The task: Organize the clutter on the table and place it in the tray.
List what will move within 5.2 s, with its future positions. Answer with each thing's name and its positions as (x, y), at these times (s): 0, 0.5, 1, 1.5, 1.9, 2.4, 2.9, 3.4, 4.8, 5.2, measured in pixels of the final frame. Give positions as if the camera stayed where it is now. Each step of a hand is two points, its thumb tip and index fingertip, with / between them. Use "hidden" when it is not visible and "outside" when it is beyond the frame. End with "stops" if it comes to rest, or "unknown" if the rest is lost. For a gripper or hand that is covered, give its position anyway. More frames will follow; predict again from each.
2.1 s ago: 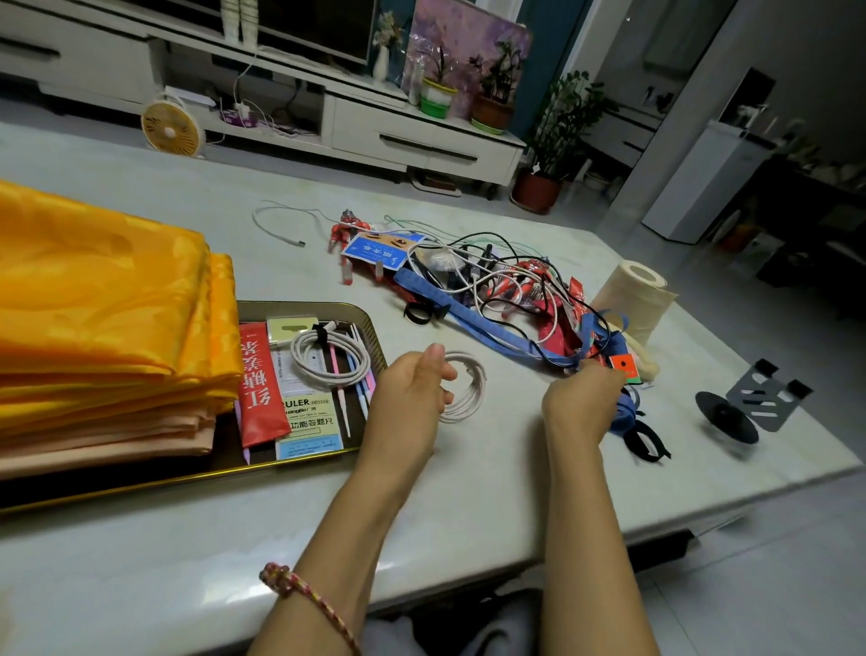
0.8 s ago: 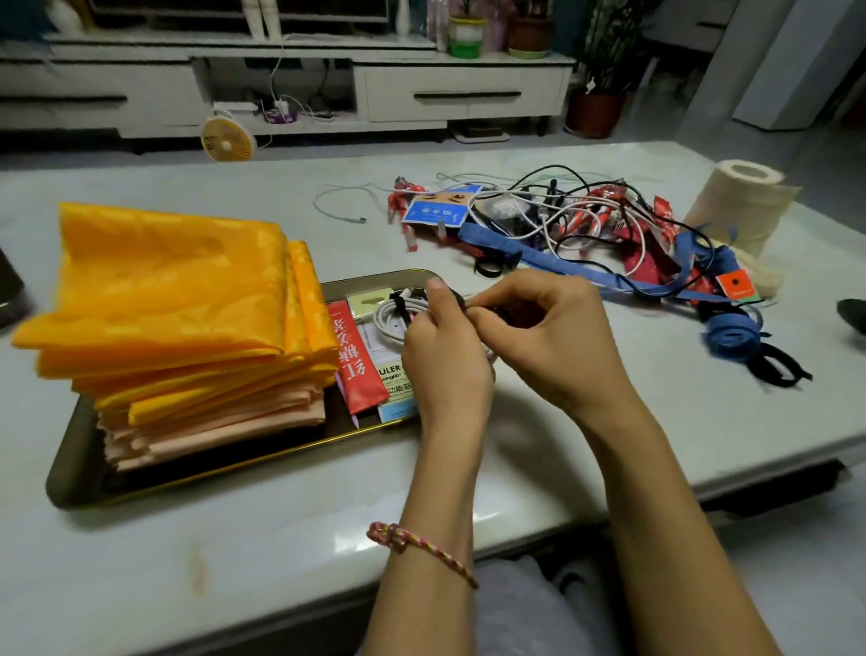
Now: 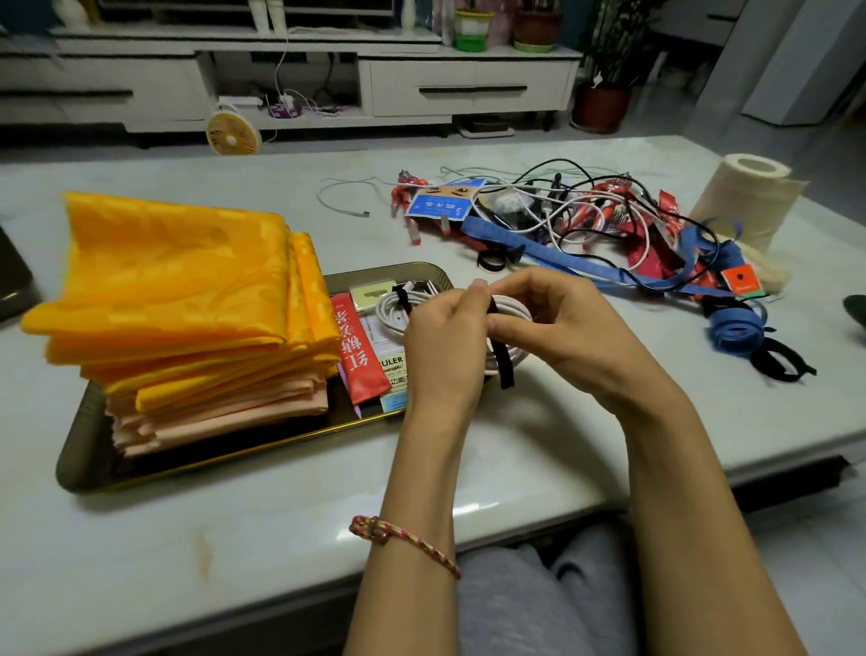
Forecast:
coiled white cable: (506, 331) (506, 325) (513, 320) (523, 324) (539, 339) (537, 340) (500, 351) (492, 348) hidden (411, 333)
black velcro cable tie: (501, 352) (496, 366) (496, 351) (539, 287) (538, 269) (527, 265) (471, 294) (472, 300) hidden (425, 313)
left hand: (488, 275)/(517, 305) (485, 268)/(504, 311) (489, 260)/(512, 275) (535, 280)/(534, 290) (545, 277)/(549, 289) (534, 274)/(529, 282) (456, 296)/(467, 297) (452, 283)/(460, 285) (424, 298)/(430, 275) (488, 303)/(504, 283)
right hand: (473, 325)/(473, 302) (481, 314)/(497, 314) (514, 272)/(485, 295) (516, 300)/(499, 307) (533, 264)/(492, 285) (520, 272)/(518, 273) (470, 296)/(474, 288) (465, 317)/(467, 291) (445, 267)/(443, 281) (657, 274)/(645, 250)

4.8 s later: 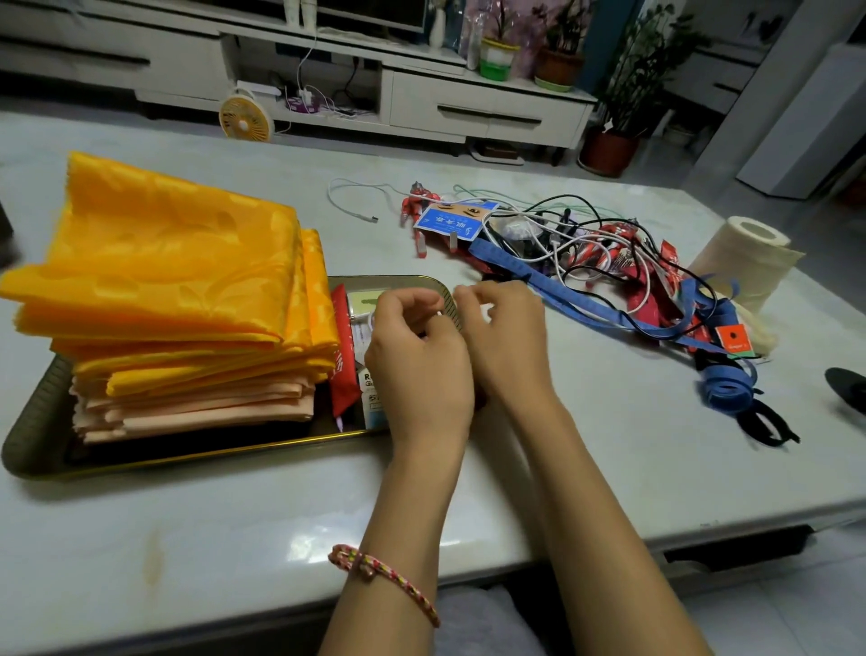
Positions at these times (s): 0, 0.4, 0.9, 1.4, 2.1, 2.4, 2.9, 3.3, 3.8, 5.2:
blue measuring tape: (727, 387) (727, 387) (735, 386) (646, 346) (592, 344) (621, 345) (608, 326) (605, 343) (571, 338) (543, 335)
left hand: (430, 314)/(440, 292) (493, 327)/(514, 310) (536, 344)/(559, 336) (537, 348)/(556, 336) (574, 346)/(558, 324) (547, 342)/(555, 337) (594, 408)/(572, 412) (615, 386)/(573, 358) (573, 330)/(582, 343) (503, 294)/(528, 314)
right hand: (453, 285)/(448, 299) (658, 321)/(648, 296) (718, 382)/(730, 362) (628, 342)/(628, 328) (585, 334)/(581, 301) (633, 321)/(638, 306) (595, 306)/(555, 316) (558, 340)/(544, 321) (542, 345)/(540, 356) (509, 382)/(506, 382)

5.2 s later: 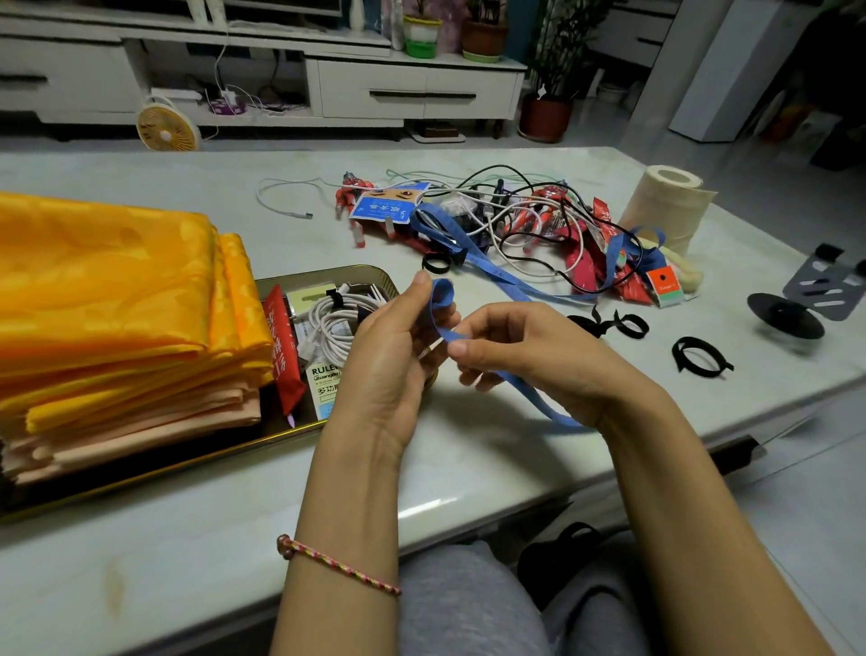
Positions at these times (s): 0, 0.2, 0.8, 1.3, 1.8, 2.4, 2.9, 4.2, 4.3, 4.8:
blue measuring tape: (441, 300) (448, 312) (469, 302) (474, 322) (460, 319) (413, 390) (420, 474) (374, 425) (373, 423) (378, 487)
left hand: (427, 270)/(451, 285) (440, 278)/(464, 300) (489, 306)/(491, 270) (492, 322)/(507, 302) (489, 323)/(497, 318) (415, 407)/(426, 369) (392, 456)/(406, 440) (376, 434)/(392, 411) (372, 429)/(387, 411) (383, 482)/(388, 467)
right hand: (445, 353)/(443, 353) (462, 335)/(457, 344) (467, 295)/(456, 322) (471, 291)/(470, 342) (463, 297)/(438, 339) (405, 370)/(403, 422) (366, 426)/(392, 487) (376, 433)/(358, 461) (377, 429)/(353, 455) (348, 447)/(393, 500)

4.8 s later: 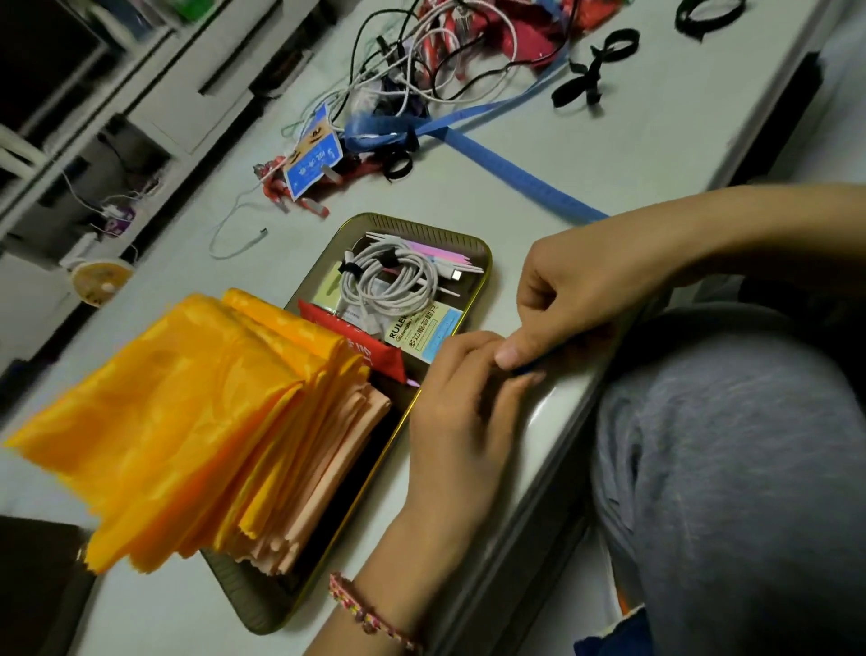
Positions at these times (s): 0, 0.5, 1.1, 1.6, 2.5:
blue measuring tape: (525, 368) (465, 328) (502, 357) (465, 324) (467, 332)
left hand: (523, 363)/(516, 349) (486, 337)/(456, 304) (502, 355)/(500, 329) (482, 336)/(467, 280) (482, 335)/(469, 296)
right hand: (478, 354)/(545, 367) (474, 325)/(486, 354) (465, 345)/(515, 350) (480, 335)/(488, 353) (463, 335)/(487, 355)

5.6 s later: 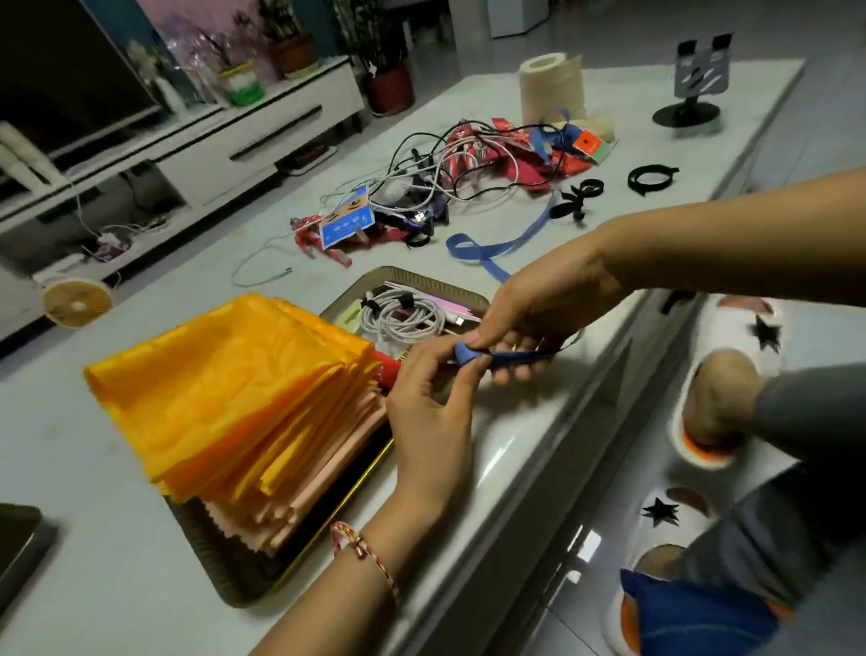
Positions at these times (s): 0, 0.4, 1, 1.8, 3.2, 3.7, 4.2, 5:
blue measuring tape: (470, 353) (514, 364) (492, 347) (485, 336) (520, 304) (509, 304) (507, 325) (506, 337)
left hand: (485, 352)/(483, 335) (493, 370)/(502, 339) (499, 354)/(504, 337) (489, 348)/(482, 321) (527, 307)/(521, 302) (522, 314)/(521, 294) (507, 327)/(506, 317) (510, 334)/(512, 310)

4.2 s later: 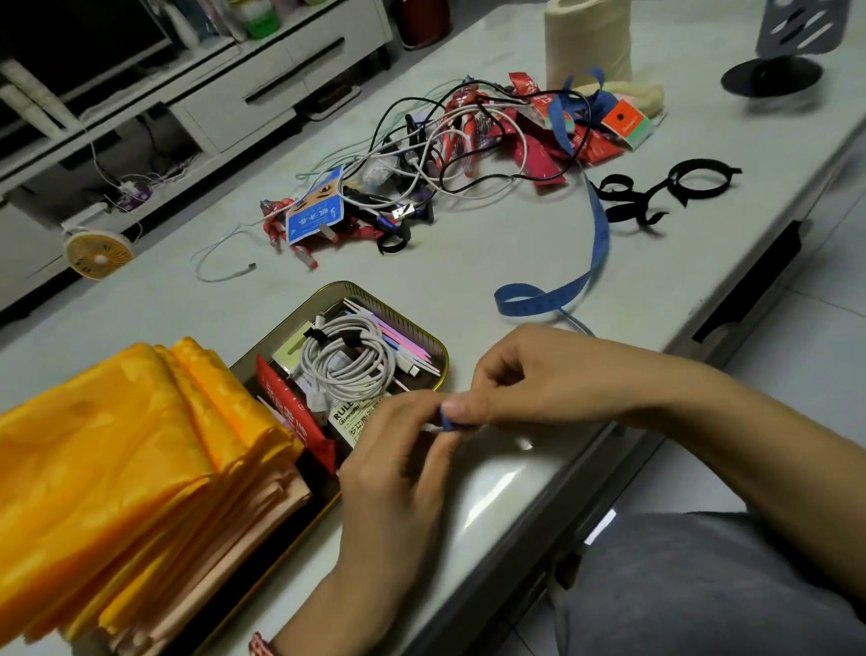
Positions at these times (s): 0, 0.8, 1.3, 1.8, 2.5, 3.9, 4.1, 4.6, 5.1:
blue measuring tape: (451, 418) (445, 439) (435, 406) (442, 417) (439, 416) (442, 403) (435, 415) (436, 419) (470, 407)
left hand: (453, 417)/(457, 396) (454, 430)/(461, 396) (429, 413)/(436, 389) (440, 419)/(439, 372) (461, 426)/(448, 368) (456, 425)/(437, 371) (434, 424)/(422, 369) (454, 424)/(428, 363) (448, 429)/(446, 402)
right hand: (434, 401)/(476, 433) (424, 418)/(473, 442) (440, 387)/(451, 438) (448, 405)/(442, 441) (453, 415)/(448, 444) (430, 398)/(446, 423) (425, 404)/(440, 435) (429, 422)/(458, 437) (424, 431)/(456, 439)

